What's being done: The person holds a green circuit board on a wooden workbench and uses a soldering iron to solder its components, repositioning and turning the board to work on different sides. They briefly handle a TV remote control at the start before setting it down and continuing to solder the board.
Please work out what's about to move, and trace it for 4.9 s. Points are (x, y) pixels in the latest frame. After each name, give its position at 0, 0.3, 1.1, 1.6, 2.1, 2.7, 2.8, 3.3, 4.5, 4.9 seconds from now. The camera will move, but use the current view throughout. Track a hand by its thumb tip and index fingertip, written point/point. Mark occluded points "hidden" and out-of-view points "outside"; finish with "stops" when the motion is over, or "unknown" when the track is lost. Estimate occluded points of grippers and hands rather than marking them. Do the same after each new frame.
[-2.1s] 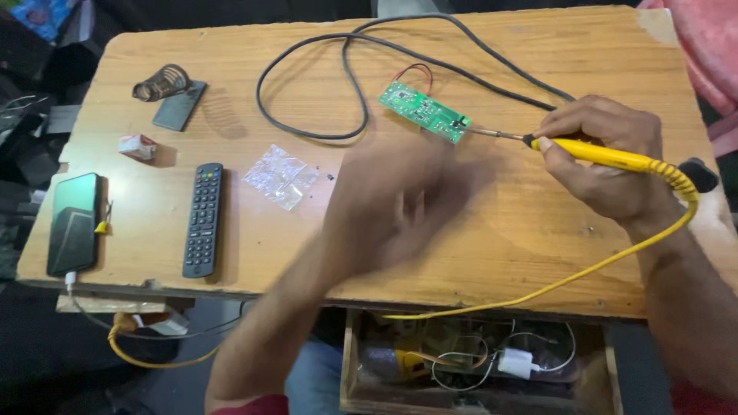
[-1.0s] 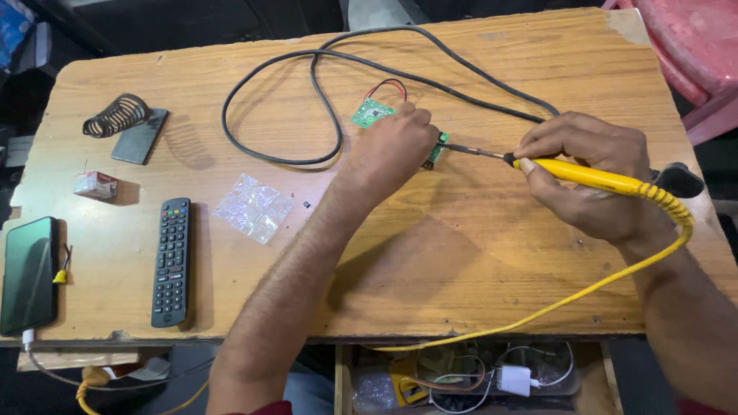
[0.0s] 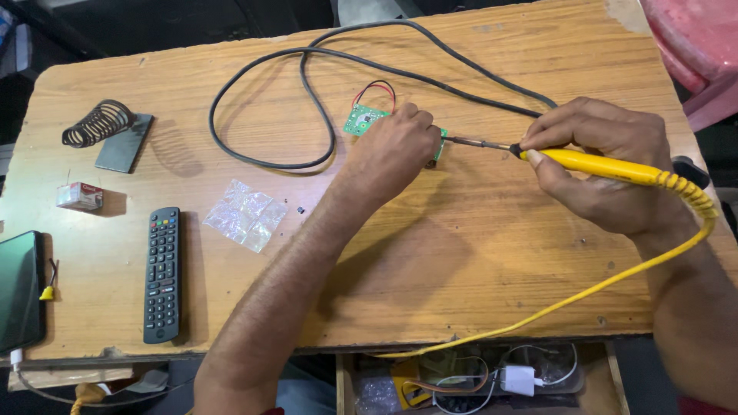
yellow soldering iron: (570, 159) (568, 159) (566, 160) (567, 160) (567, 161) (567, 161) (566, 160) (565, 163) (578, 175) (578, 173)
left hand: (418, 149)/(422, 144) (419, 149)/(423, 144) (420, 147)/(424, 141) (423, 143)/(425, 138) (420, 143)/(424, 136) (427, 152)/(421, 128) (429, 154)/(423, 124) (429, 170)/(424, 128) stops
right hand: (533, 157)/(530, 144) (532, 155)/(529, 144) (529, 157)/(526, 146) (530, 158)/(527, 146) (529, 157)/(526, 145) (528, 158)/(530, 150) (530, 158)/(531, 148) (529, 163)/(527, 151) (534, 169)/(538, 162) (537, 166)/(537, 159)

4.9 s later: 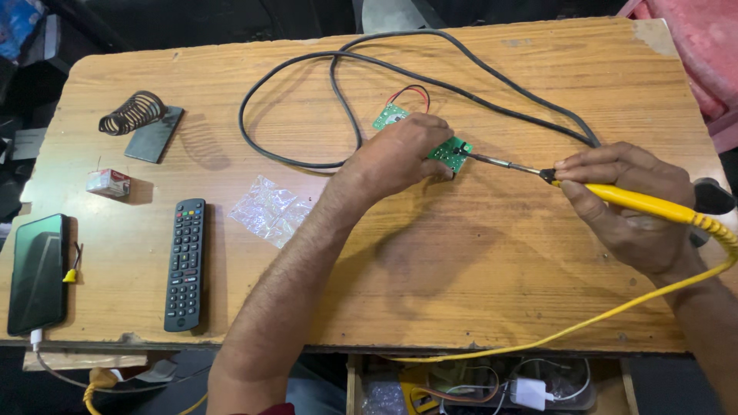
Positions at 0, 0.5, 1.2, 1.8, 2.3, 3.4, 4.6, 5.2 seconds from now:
yellow soldering iron: (605, 191) (607, 191) (604, 191) (606, 191) (608, 194) (600, 203) stops
left hand: (449, 177)/(452, 138) (450, 178)/(451, 138) (450, 178)/(452, 138) (450, 177)/(451, 140) (451, 177)/(451, 140) (449, 176)/(447, 145) (450, 176)/(450, 110) (451, 175)/(450, 109)

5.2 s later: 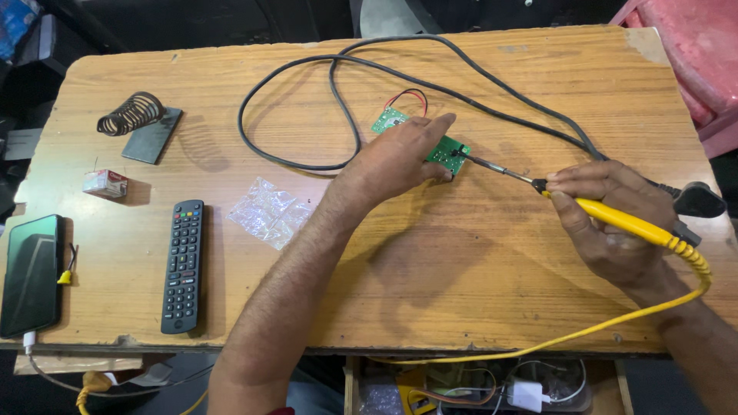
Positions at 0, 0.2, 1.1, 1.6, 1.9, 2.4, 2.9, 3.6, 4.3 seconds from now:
yellow soldering iron: (593, 209) (593, 208) (589, 210) (585, 213) (587, 202) (591, 199) (616, 195) (594, 202) (588, 201)
left hand: (448, 178)/(448, 113) (448, 178)/(447, 113) (446, 179)/(446, 114) (447, 178)/(446, 112) (448, 177)/(448, 114) (449, 178)/(452, 109) (450, 177)/(448, 95) (450, 178)/(449, 113) (456, 180)/(451, 119)
right hand: (556, 192)/(556, 188) (554, 193)/(556, 189) (553, 196)/(555, 190) (549, 197)/(552, 190) (548, 189)/(551, 179) (554, 195)/(551, 174) (585, 176)/(576, 165) (563, 186)/(554, 178) (553, 184)/(547, 176)

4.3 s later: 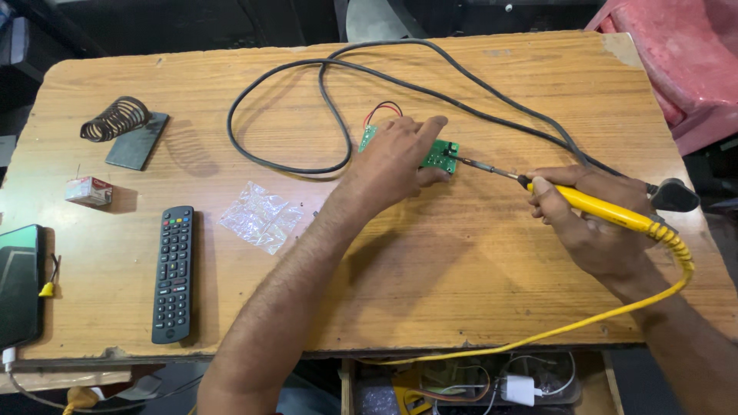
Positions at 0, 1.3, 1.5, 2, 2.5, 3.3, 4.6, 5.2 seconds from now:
yellow soldering iron: (574, 198) (533, 146) (528, 140) (630, 151) (622, 155) (588, 163) (582, 175) (574, 187)
small red and white box: (89, 191) (89, 191) (123, 187) (218, 176) (409, 141) hidden hidden hidden
left hand: (446, 181)/(440, 121) (134, 186)/(124, 168) (75, 165)/(13, 147) (209, 162)/(215, 159) (424, 140)/(417, 133) (432, 163)/(427, 157) (439, 168)/(431, 159) (440, 168)/(435, 157)

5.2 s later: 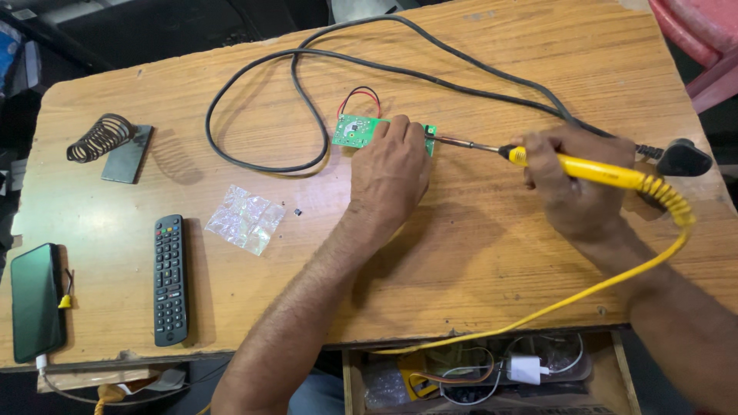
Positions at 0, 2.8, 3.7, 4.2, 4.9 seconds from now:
yellow soldering iron: (560, 164) (539, 203) (535, 210) stops
green circuit board: (383, 136) (408, 174) (383, 137) stops
left hand: (423, 153)/(416, 142) (299, 254)/(300, 246) (411, 138)/(409, 136) (412, 145)/(412, 142) (411, 154)/(410, 147)
right hand: (530, 135)/(521, 147) (506, 175)/(508, 185) (505, 177)/(507, 183) (503, 177)/(507, 185) (497, 181)/(504, 185)

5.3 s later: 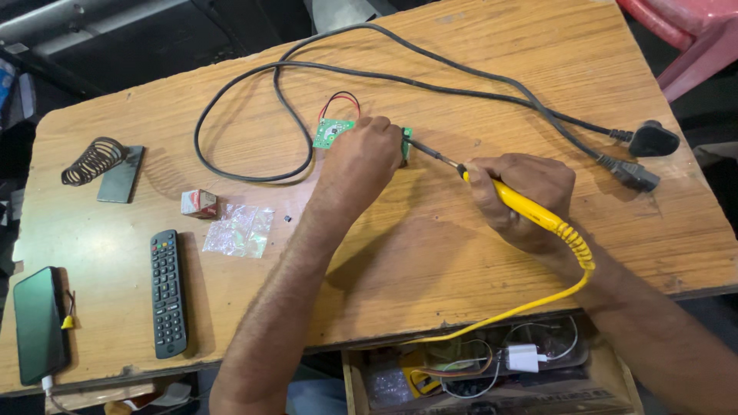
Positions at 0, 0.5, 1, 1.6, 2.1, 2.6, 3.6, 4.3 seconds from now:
yellow soldering iron: (505, 194) (502, 194) (500, 194) (504, 193) (531, 176) (540, 169) (529, 91) (525, 90)
green circuit board: (362, 139) (360, 138) (360, 138) (361, 137) (366, 138) (395, 169) (406, 167) (408, 167)
left hand: (392, 147)/(389, 145) (390, 149)/(388, 146) (390, 147)/(386, 147) (389, 147)/(383, 149) (383, 167)/(382, 124) (392, 137)/(367, 124) (390, 155)/(377, 161) (391, 155)/(373, 140)
right hand: (467, 168)/(475, 170) (467, 169)/(476, 171) (466, 171)/(475, 171) (469, 167)/(476, 171) (504, 144)/(504, 152) (519, 135)/(513, 146) (495, 105)/(488, 100) (489, 105)/(483, 99)

